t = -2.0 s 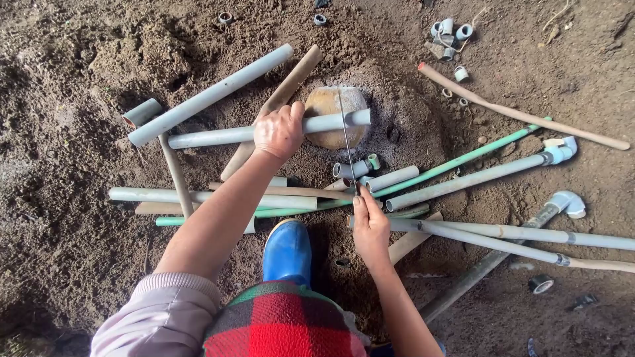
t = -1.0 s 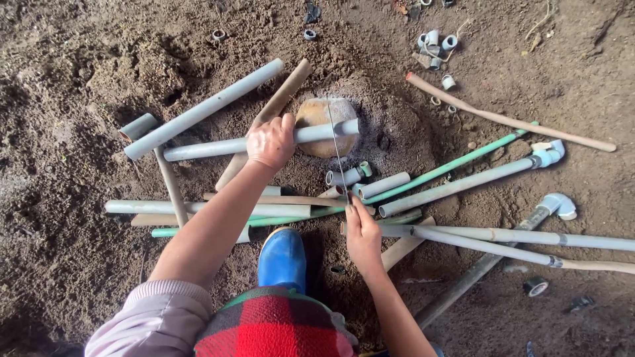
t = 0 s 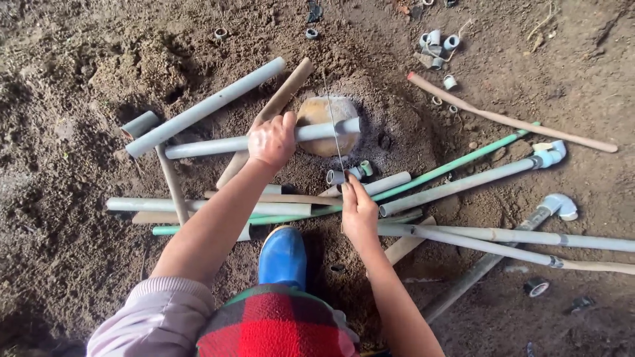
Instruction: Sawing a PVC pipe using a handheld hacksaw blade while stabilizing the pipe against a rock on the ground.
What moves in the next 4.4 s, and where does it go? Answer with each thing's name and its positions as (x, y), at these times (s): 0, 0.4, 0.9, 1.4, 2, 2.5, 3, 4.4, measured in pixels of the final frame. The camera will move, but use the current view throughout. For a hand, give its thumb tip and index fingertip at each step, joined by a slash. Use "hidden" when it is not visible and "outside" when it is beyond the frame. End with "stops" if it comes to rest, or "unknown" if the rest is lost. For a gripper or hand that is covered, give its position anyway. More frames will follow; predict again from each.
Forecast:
hacksaw blade: (335, 132) (336, 134) (335, 134) (337, 145) (335, 136) (333, 132) (335, 143) (337, 145)
right hand: (345, 191)/(348, 181) (346, 188)/(348, 178) (344, 188)/(348, 178) (349, 208)/(352, 201) (346, 195)/(349, 185) (343, 186)/(347, 173) (350, 202)/(349, 192) (346, 204)/(349, 195)

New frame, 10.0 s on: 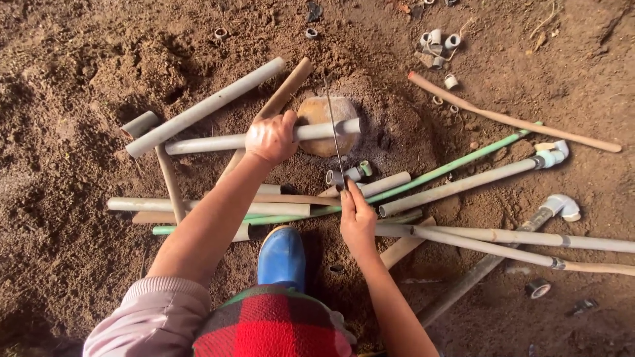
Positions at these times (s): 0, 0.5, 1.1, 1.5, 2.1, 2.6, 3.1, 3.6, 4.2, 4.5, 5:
hacksaw blade: (335, 134) (334, 130) (337, 136) (337, 135) (335, 136) (337, 147) (337, 135) (334, 119) (337, 149) (336, 156) (338, 149)
left hand: (297, 130)/(291, 128) (299, 131)/(291, 129) (299, 130)/(290, 126) (296, 129)/(291, 129) (297, 132)/(291, 128) (297, 131)/(290, 127) (297, 129)/(293, 125) (296, 128)/(293, 126) (294, 124)/(294, 127) (285, 135)/(289, 114) (291, 152)/(289, 114)
right hand: (345, 197)/(348, 185) (344, 195)/(347, 182) (345, 199)/(350, 188) (346, 196)/(347, 186) (341, 197)/(346, 184) (346, 211)/(350, 198) (344, 196)/(348, 185) (338, 179)/(346, 168) (345, 214)/(353, 196) (349, 214)/(353, 196) (351, 205)/(354, 191)

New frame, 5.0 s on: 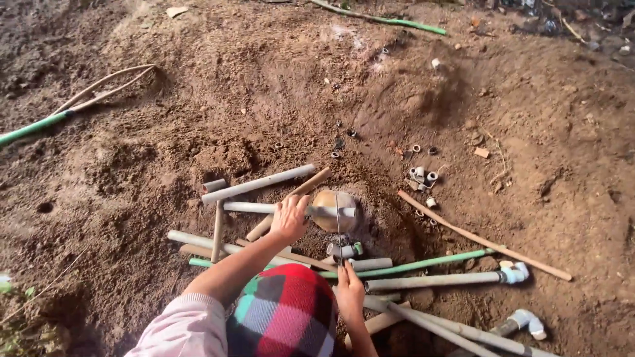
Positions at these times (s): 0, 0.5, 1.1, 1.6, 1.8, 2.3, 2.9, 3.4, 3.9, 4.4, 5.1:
gray PVC pipe: (290, 209) (297, 210) (297, 210) (280, 219) (287, 218) (287, 216) (287, 216) (287, 215) (288, 216) (288, 215) (293, 216)
hacksaw blade: (338, 227) (347, 231) (344, 222) (334, 231) (340, 233) (338, 231) (355, 217) (340, 230) (342, 218) (340, 220) (341, 230)
left hand: (306, 222)/(310, 197) (170, 221)/(134, 211) (269, 220)/(259, 201) (306, 224)/(302, 219) (310, 218)/(308, 216) (311, 218)/(308, 215) (311, 217)/(309, 214) (312, 215)/(310, 212) (315, 214)/(310, 214) stops

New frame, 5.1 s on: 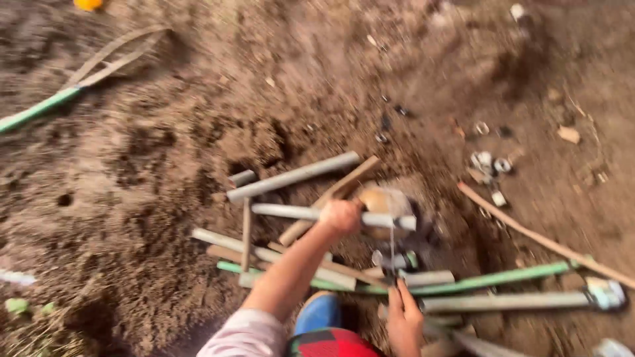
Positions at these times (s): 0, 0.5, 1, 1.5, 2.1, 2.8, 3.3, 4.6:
hacksaw blade: (393, 238) (395, 235) (394, 240) (393, 244) (392, 237) (390, 234) (391, 230) (391, 212)
left hand: (357, 219)/(355, 220) (361, 215)/(356, 215) (361, 214)/(356, 213) (364, 208)/(357, 211) (363, 216)/(355, 212) stops
right hand: (393, 291)/(400, 283) (396, 281)/(402, 273) (390, 292)/(395, 284) (392, 302)/(400, 292) (392, 294)/(397, 285) (386, 290)/(393, 283) (390, 287)/(393, 278) (388, 267)/(394, 258)

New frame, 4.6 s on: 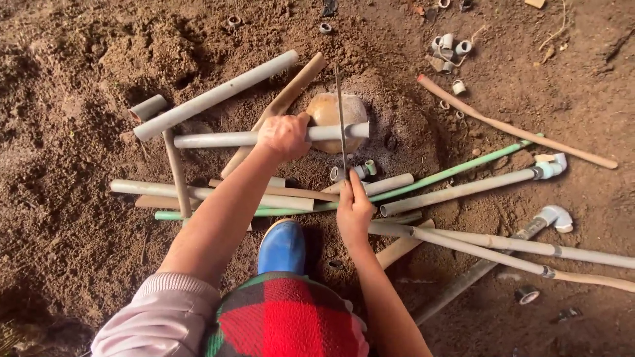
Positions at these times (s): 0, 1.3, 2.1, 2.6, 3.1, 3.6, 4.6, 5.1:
gray PVC pipe: (272, 136) (272, 136) (266, 155) (269, 129) (270, 137) stops
hacksaw blade: (342, 124) (343, 117) (400, 129) (359, 138) (346, 147) (351, 153) (346, 149) (342, 142)
left hand: (309, 134)/(303, 132) (309, 136)/(306, 133) (303, 162)/(300, 148) (306, 128)/(300, 118) (309, 131)/(305, 126) (307, 134)/(307, 119) (307, 139)/(301, 130) (308, 139)/(301, 131)
right hand: (346, 185)/(352, 174) (343, 177)/(350, 166) (379, 195)/(374, 186) (363, 201)/(361, 190) (361, 205)/(360, 192) (362, 209)/(363, 198) (360, 214)/(363, 201) (352, 199)/(356, 187)

